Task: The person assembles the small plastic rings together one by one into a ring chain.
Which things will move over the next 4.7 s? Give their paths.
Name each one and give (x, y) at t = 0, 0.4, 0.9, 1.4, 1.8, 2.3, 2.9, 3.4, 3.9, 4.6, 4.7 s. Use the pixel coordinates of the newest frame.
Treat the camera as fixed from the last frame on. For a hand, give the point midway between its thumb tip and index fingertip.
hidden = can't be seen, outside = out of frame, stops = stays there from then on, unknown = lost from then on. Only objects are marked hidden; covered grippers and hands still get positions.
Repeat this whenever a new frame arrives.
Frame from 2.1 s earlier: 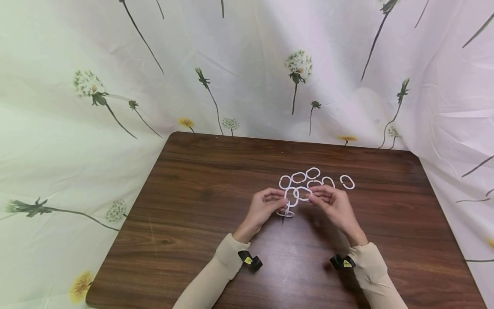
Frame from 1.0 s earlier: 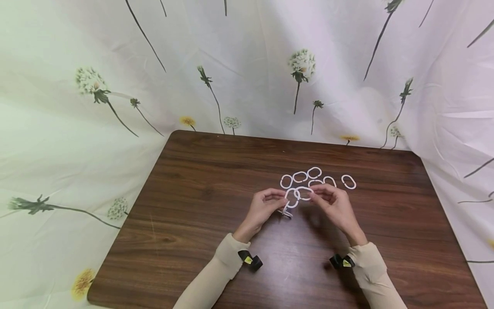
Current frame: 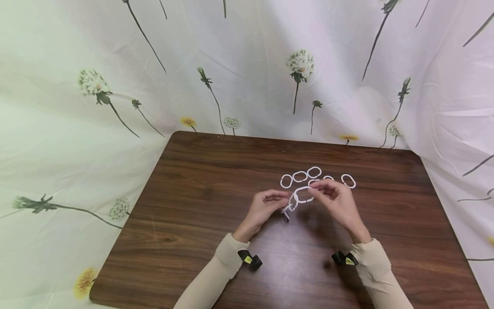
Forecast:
right hand: (300, 189) (298, 190) (296, 193) (299, 191) (310, 188) (323, 186) (336, 185) (342, 184) stops

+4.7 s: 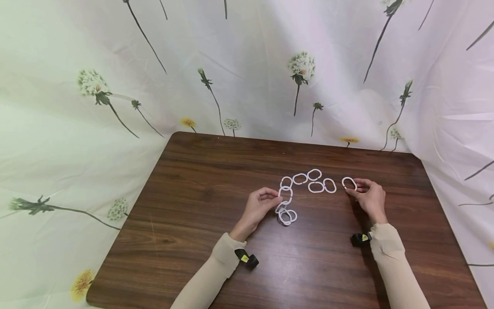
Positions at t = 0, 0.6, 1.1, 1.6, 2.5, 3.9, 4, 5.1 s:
white plastic ring: (350, 184) (349, 185) (346, 184) (340, 186) (321, 189) (304, 195) (303, 196) (298, 194)
right hand: (341, 185) (341, 186) (340, 184) (334, 185) (315, 189) (298, 196) (297, 196) (293, 196)

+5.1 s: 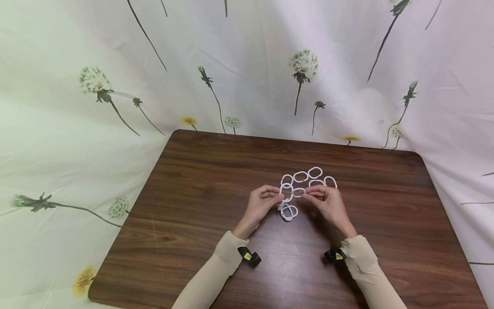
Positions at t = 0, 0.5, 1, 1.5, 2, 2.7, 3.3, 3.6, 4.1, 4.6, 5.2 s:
white plastic ring: (299, 192) (297, 193) (298, 188) (296, 186) (292, 183) (287, 183) (287, 183) (286, 183) (285, 182) (280, 182) (279, 183)
right hand: (294, 194) (292, 194) (292, 192) (290, 189) (286, 187) (280, 188) (302, 178) (317, 176) (326, 178) (328, 182) (325, 184)

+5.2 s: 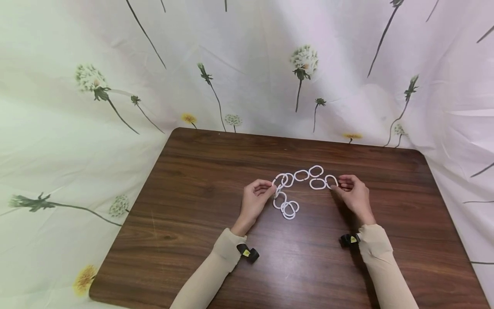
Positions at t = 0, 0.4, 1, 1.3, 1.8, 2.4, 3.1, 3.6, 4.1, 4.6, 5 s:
white plastic ring: (331, 182) (331, 182) (332, 182) (331, 181) (332, 180) (334, 181) (334, 180) (327, 178) (317, 178) (306, 178) (301, 178)
right hand: (326, 182) (324, 182) (323, 182) (323, 183) (324, 183) (328, 182) (328, 181) (320, 179) (311, 178) (301, 180) (295, 180)

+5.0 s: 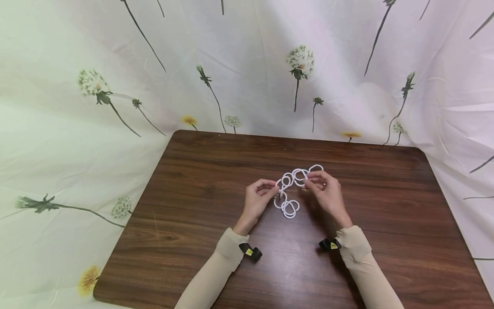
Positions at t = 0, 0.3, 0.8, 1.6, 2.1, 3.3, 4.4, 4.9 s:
white plastic ring: (299, 177) (296, 177) (292, 177) (287, 177) (285, 178) (283, 175) (278, 174) (276, 174)
right hand: (295, 179) (291, 179) (287, 179) (283, 181) (281, 182) (278, 179) (302, 175) (313, 178)

